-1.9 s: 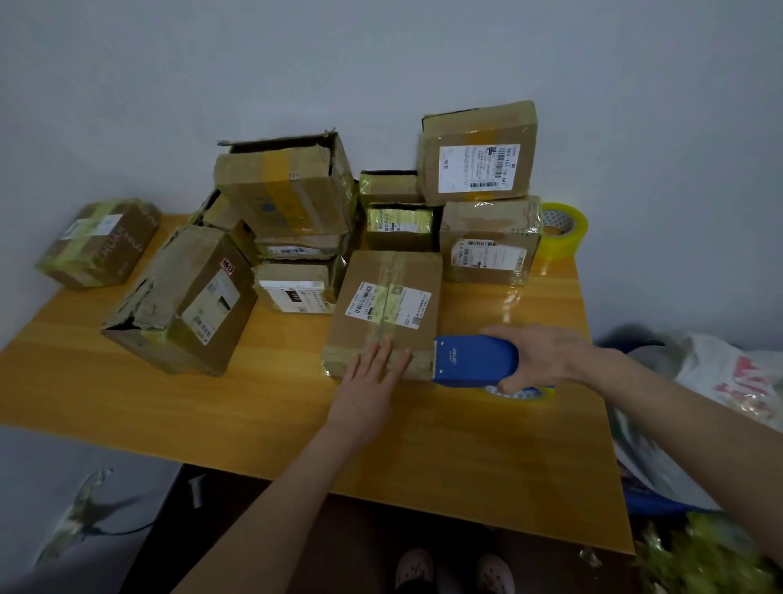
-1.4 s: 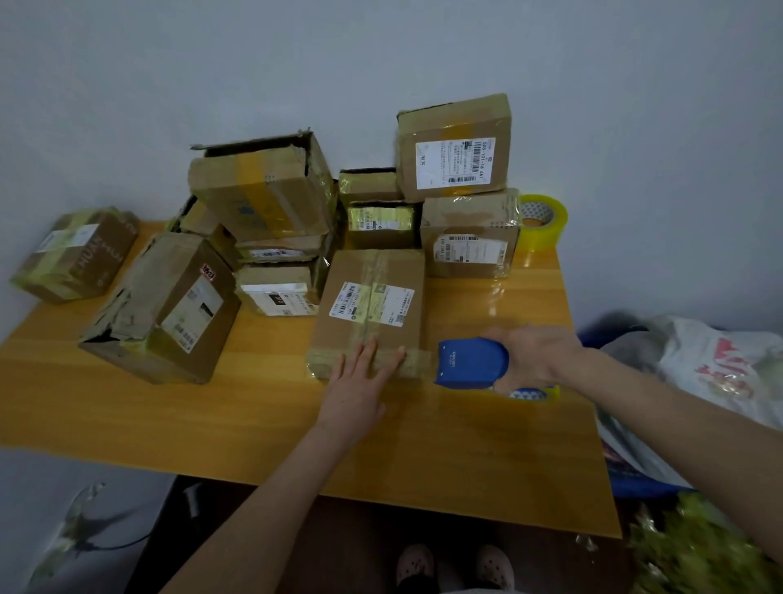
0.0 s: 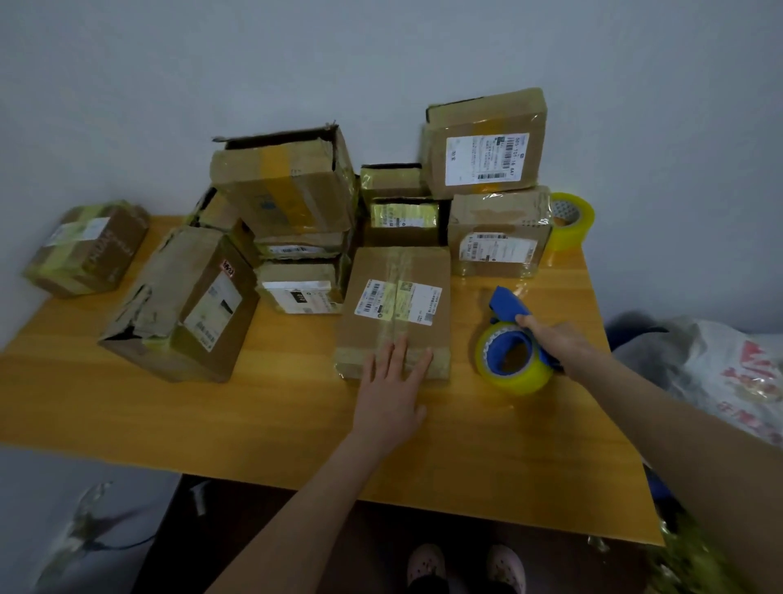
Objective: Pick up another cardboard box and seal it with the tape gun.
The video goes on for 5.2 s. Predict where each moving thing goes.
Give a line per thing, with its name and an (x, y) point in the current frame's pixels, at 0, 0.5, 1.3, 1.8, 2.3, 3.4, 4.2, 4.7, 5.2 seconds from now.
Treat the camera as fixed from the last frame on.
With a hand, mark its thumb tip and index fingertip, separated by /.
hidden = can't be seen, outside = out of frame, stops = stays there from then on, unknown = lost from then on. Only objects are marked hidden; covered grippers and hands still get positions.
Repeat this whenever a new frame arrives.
flat cardboard box with label across taped seam: (395, 311) (391, 311) (392, 313) (388, 308) (390, 308) (390, 347) (422, 336) (420, 323) (419, 320)
blue tape gun with yellow tape roll: (516, 347) (537, 341) (537, 341) (537, 341) (537, 341) (537, 341) (537, 341) (530, 345) (542, 312)
left hand: (423, 398)/(427, 341) (331, 353)/(332, 346) (344, 373)/(335, 360) (377, 365)/(333, 343) (374, 356)/(336, 327) (397, 423)/(386, 345) (414, 342)/(381, 308) (448, 381)/(427, 315) (447, 305)/(420, 287)
right hand: (512, 317)/(535, 345) (422, 352)/(443, 336) (423, 370)/(445, 344) (396, 368)/(444, 309) (408, 358)/(457, 315) (421, 328)/(444, 285) (451, 331)/(474, 335) (543, 345)/(555, 345) (544, 316)/(553, 298)

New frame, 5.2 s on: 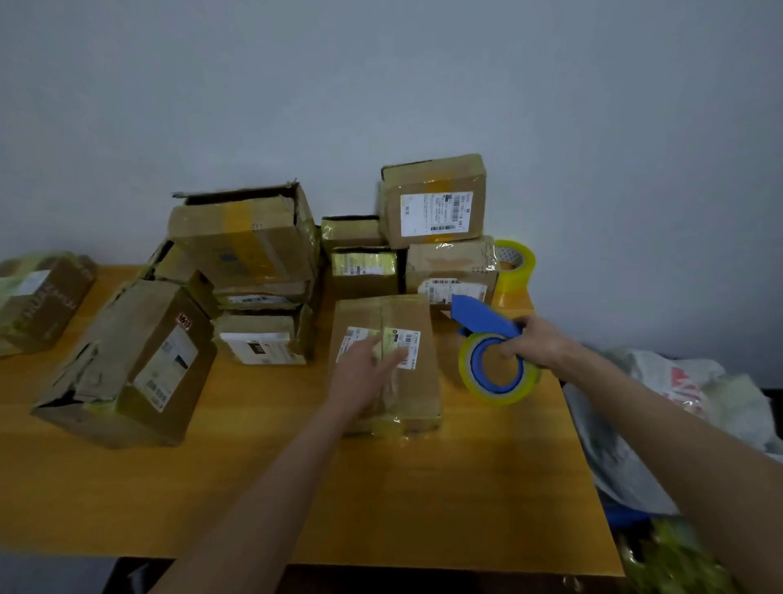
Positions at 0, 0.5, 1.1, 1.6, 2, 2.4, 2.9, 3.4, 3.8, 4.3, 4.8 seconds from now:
blue tape gun with yellow tape roll: (495, 352) (446, 357) (473, 391) (505, 402) (508, 405) (495, 412) (495, 412) (526, 411) (512, 415) (498, 415) (488, 385)
left hand: (408, 350)/(381, 333) (377, 348)/(379, 355) (300, 395)/(298, 410) (298, 409)/(297, 423) (307, 413)/(308, 425) (314, 411)/(314, 425) (415, 440)/(424, 389) (408, 448)/(419, 392) stops
right hand: (498, 355)/(505, 338) (446, 386)/(440, 330) (468, 412)/(449, 364) (513, 423)/(485, 376) (515, 425)/(488, 381) (503, 432)/(479, 393) (488, 436)/(482, 384) (528, 432)/(506, 384) (513, 434)/(498, 398) (480, 426)/(491, 399) (481, 361)/(491, 381)

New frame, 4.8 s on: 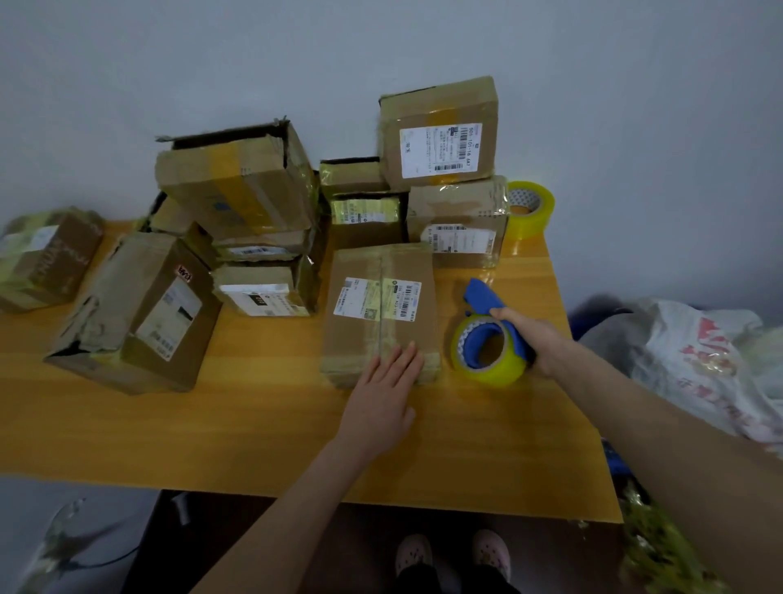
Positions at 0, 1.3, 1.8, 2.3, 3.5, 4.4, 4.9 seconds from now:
flat cardboard box with label across taped seam: (382, 314) (384, 312) (383, 310) (384, 313) (387, 315) (186, 155) (20, 185)
left hand: (411, 397)/(420, 343) (330, 376)/(323, 358) (377, 373)/(327, 322) (340, 375)/(314, 326) (348, 327)/(329, 316) (82, 192)/(47, 170) outside
right hand: (485, 313)/(496, 333) (417, 365)/(427, 346) (376, 375)/(415, 313) (411, 375)/(422, 316) (392, 331)/(432, 319) (182, 189)/(238, 179) outside/(26, 190)

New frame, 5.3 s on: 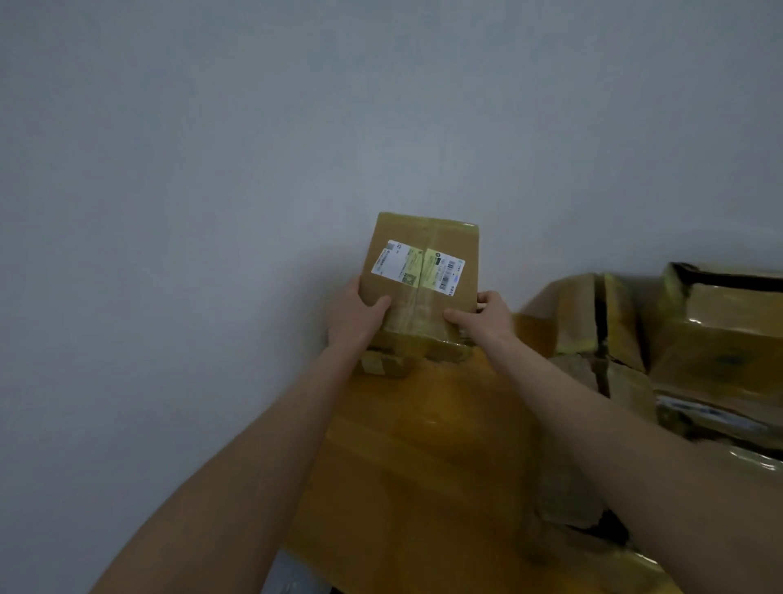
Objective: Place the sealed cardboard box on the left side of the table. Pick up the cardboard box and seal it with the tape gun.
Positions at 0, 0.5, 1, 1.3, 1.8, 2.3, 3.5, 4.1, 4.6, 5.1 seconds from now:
flat cardboard box with label across taped seam: (420, 284) (380, 297) stops
left hand: (388, 293)/(362, 274) (355, 287)/(351, 271) (465, 286)/(474, 262) (646, 330)/(652, 301) outside outside outside outside outside outside
right hand: (441, 312)/(468, 301) (390, 313)/(414, 289) (503, 306)/(528, 280) (697, 366)/(742, 336) outside outside outside outside outside outside

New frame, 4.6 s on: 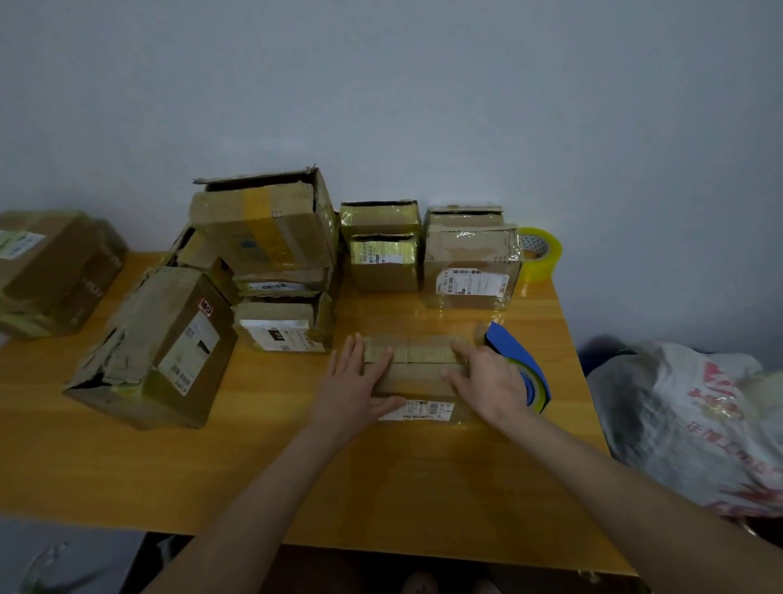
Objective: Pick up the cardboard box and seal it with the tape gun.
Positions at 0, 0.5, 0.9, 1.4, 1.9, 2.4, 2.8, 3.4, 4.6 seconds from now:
blue tape gun with yellow tape roll: (519, 371) (507, 378) (520, 327) (427, 327) (427, 332) (428, 333) (413, 339) (436, 340) (436, 345)
small cardboard box with orange tape and white label: (414, 380) (413, 375) (412, 377) (413, 383) (404, 396) (404, 396) (404, 396) (404, 396) (420, 397)
left hand: (403, 395)/(388, 340) (397, 391)/(388, 340) (395, 393)/(389, 341) (393, 394)/(385, 343) (360, 312)/(375, 331) (362, 320)/(370, 335) (349, 336)/(351, 340) (333, 371)/(331, 384) (389, 394)/(382, 344)
right hand: (441, 363)/(452, 333) (513, 384)/(534, 392) (532, 331)/(537, 325) (417, 335)/(426, 303) (425, 349)/(430, 308) (428, 354)/(430, 310) (407, 355)/(407, 310) (430, 356)/(423, 310) (435, 358)/(423, 314)

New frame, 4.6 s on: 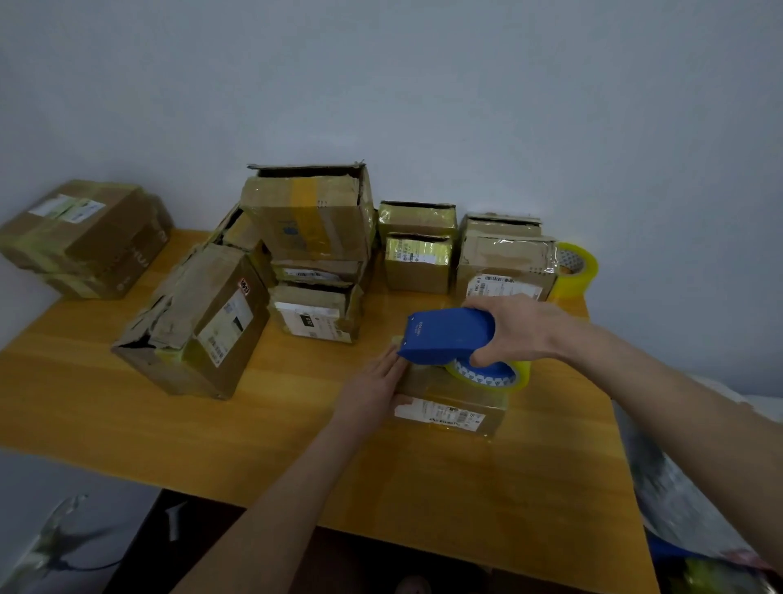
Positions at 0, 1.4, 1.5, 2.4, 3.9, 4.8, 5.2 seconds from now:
blue tape gun with yellow tape roll: (466, 347) (526, 363) (542, 366) (512, 363) (556, 398) (533, 387) (536, 391)
small cardboard box with orange tape and white label: (448, 394) (441, 376) (443, 375) (418, 361) (434, 361) (435, 357) (441, 362)
left hand: (412, 390)/(410, 341) (422, 387)/(419, 349) (423, 387)/(420, 350) (438, 381)/(435, 335) (480, 377)/(474, 338) (471, 382)/(474, 344) (471, 383)/(477, 346)
right hand: (465, 359)/(456, 315) (518, 373)/(518, 333) (535, 376)/(533, 337) (505, 376)/(500, 333) (551, 415)/(547, 372) (515, 395)/(517, 369) (510, 392)/(529, 375)

